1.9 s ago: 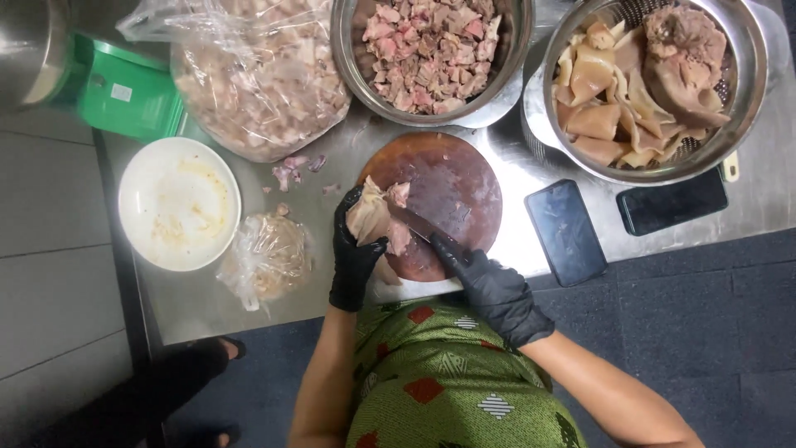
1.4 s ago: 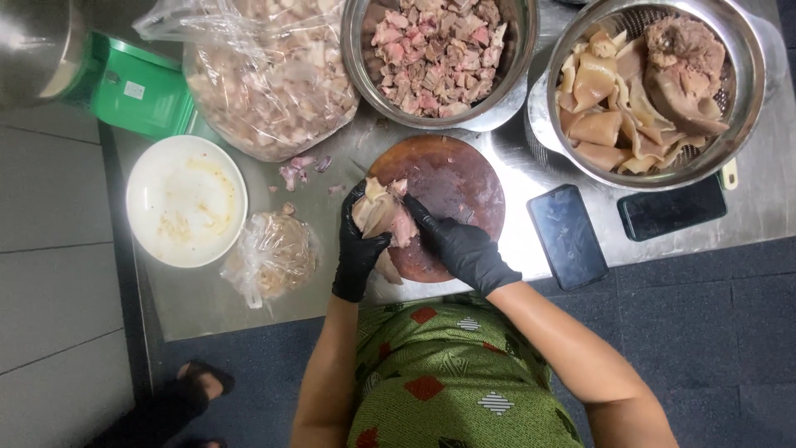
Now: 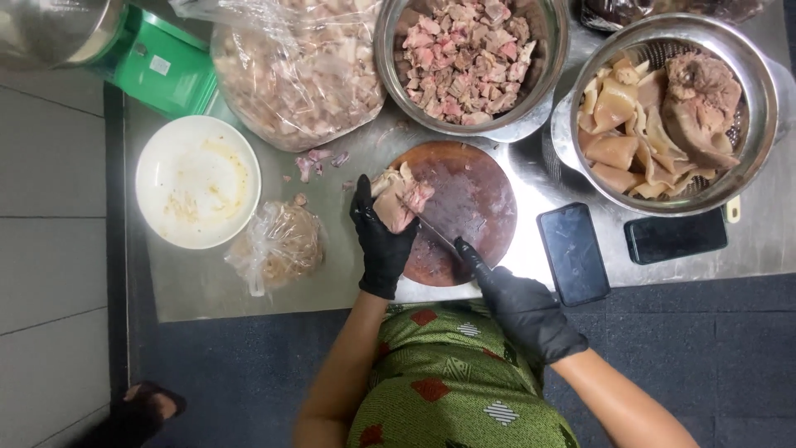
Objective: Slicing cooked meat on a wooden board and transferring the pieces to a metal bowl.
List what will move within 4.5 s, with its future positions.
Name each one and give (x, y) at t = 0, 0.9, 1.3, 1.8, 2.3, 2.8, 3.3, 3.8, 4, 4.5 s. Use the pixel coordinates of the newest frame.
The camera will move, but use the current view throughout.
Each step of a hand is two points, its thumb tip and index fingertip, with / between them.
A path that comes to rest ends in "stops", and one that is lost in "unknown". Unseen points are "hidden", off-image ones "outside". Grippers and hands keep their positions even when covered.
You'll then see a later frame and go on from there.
kitchen knife: (444, 240) (435, 247) (437, 237) (434, 233) (434, 228) (416, 200) (419, 198) (458, 199) (432, 228) (419, 209)
large piece of cooked meat with skin: (398, 202) (397, 211) (397, 214) (401, 211) (401, 221) (403, 217) (404, 217) (328, 194) (392, 120) (631, 110)
left hand: (420, 209)/(364, 175) (396, 227)/(369, 196) (403, 233)/(379, 200) (403, 238)/(391, 208) (397, 239)/(385, 214) (401, 239)/(391, 210) (398, 241)/(393, 212) (310, 206)/(310, 167) (378, 151)/(330, 81) (642, 110)/(635, 59)
right hand: (469, 294)/(473, 265) (441, 285)/(443, 253) (458, 270)/(456, 240) (437, 269)/(434, 240) (448, 285)/(443, 257) (452, 239)/(434, 212) (445, 239)/(431, 202) (472, 234)/(477, 242) (463, 271)/(451, 245) (464, 262)/(465, 251)

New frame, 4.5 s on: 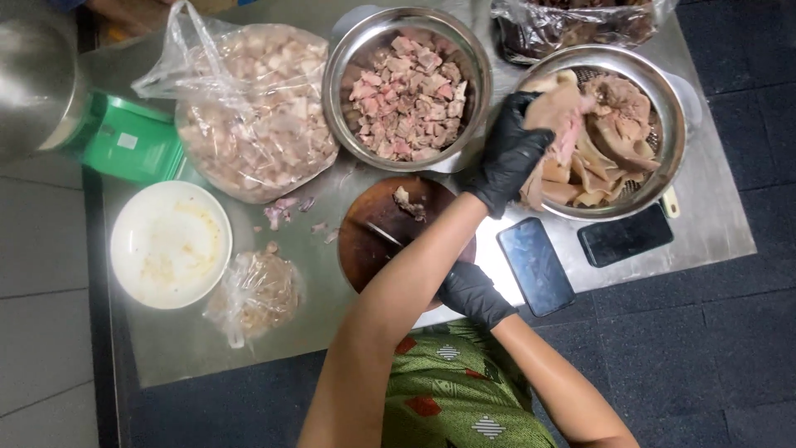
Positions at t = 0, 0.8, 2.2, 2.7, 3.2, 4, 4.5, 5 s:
kitchen knife: (392, 240) (452, 201) (386, 229) (408, 232) (405, 249) (395, 223) (417, 248) (432, 240)
large piece of cooked meat with skin: (556, 128) (537, 151) stops
small pinkish meat trimming: (409, 204) (409, 194) (386, 228) (381, 224) (388, 224) (381, 234) (377, 233) (387, 244)
left hand: (558, 129)/(544, 87) (415, 193)/(393, 187) (387, 247)/(379, 235) (395, 229)/(377, 225) (393, 234)/(390, 234) (386, 240)/(383, 239) (379, 233)/(385, 242) (374, 246)/(376, 251)
right hand: (441, 285)/(441, 274) (475, 273)/(467, 244) (415, 271)/(399, 239) (440, 284)/(433, 257) (422, 289)/(430, 268) (423, 274)/(410, 237) (455, 291)/(443, 269) (434, 290)/(437, 249)

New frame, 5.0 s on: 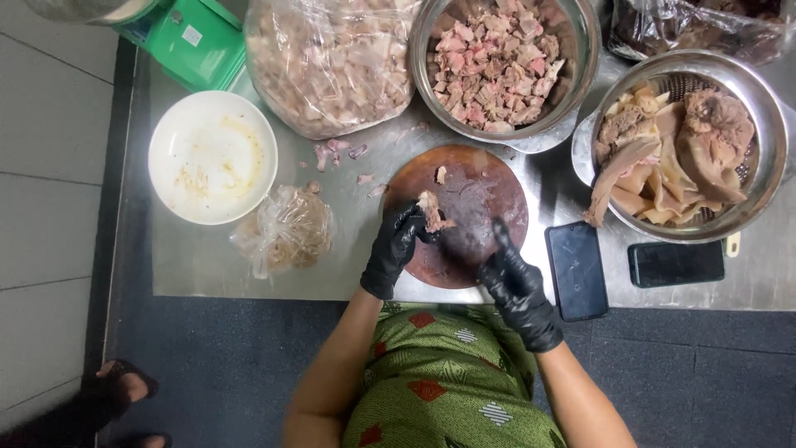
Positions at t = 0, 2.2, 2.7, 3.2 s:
kitchen knife: (493, 219) (426, 220) (430, 234) (440, 233)
left hand: (418, 211)/(419, 216) (430, 218)/(438, 196) (438, 206)/(442, 195) (440, 228)/(427, 209)
right hand: (480, 270)/(495, 230) (445, 251)/(436, 216) (462, 239)/(422, 243) (448, 219)/(403, 219)

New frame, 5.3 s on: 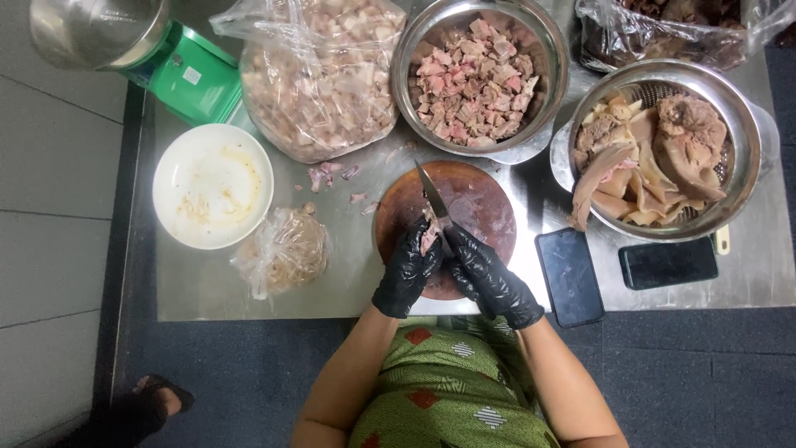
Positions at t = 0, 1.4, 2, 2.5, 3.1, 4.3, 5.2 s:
kitchen knife: (440, 212) (442, 216) (435, 231) (441, 213) (426, 240) (445, 206) (439, 207)
small pinkish meat trimming: (429, 233) (441, 233) (442, 228) (437, 236) (448, 239) (426, 235) (428, 225)
left hand: (457, 243)/(447, 220) (456, 246)/(446, 220) (434, 240)/(436, 233) (443, 246)/(438, 229) (442, 249)/(445, 239) (436, 237)/(431, 225) (413, 213)/(423, 210)
right hand: (444, 240)/(440, 205) (447, 241)/(442, 210) (443, 262)/(442, 224) (443, 249)/(445, 206) (442, 264)/(450, 214) (433, 230)/(426, 199) (434, 243)/(429, 218)

